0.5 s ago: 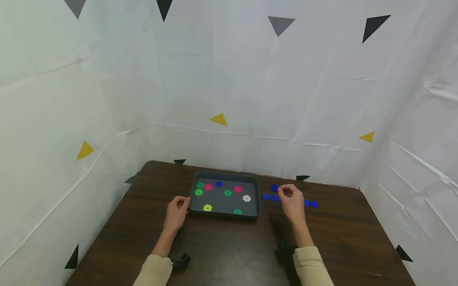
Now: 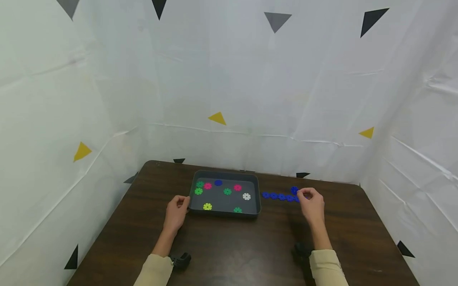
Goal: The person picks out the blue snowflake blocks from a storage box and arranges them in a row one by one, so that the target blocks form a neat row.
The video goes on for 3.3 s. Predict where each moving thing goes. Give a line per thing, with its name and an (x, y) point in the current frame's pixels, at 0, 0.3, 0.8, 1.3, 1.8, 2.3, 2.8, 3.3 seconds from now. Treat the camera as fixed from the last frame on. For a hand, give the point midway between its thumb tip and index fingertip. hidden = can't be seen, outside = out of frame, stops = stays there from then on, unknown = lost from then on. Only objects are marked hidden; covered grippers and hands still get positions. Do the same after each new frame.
blue snowflake block: (294, 190) (310, 193) (325, 204) stops
right hand: (298, 189) (313, 193) (326, 204) (323, 203) (325, 200) (326, 201) (313, 199) (281, 186)

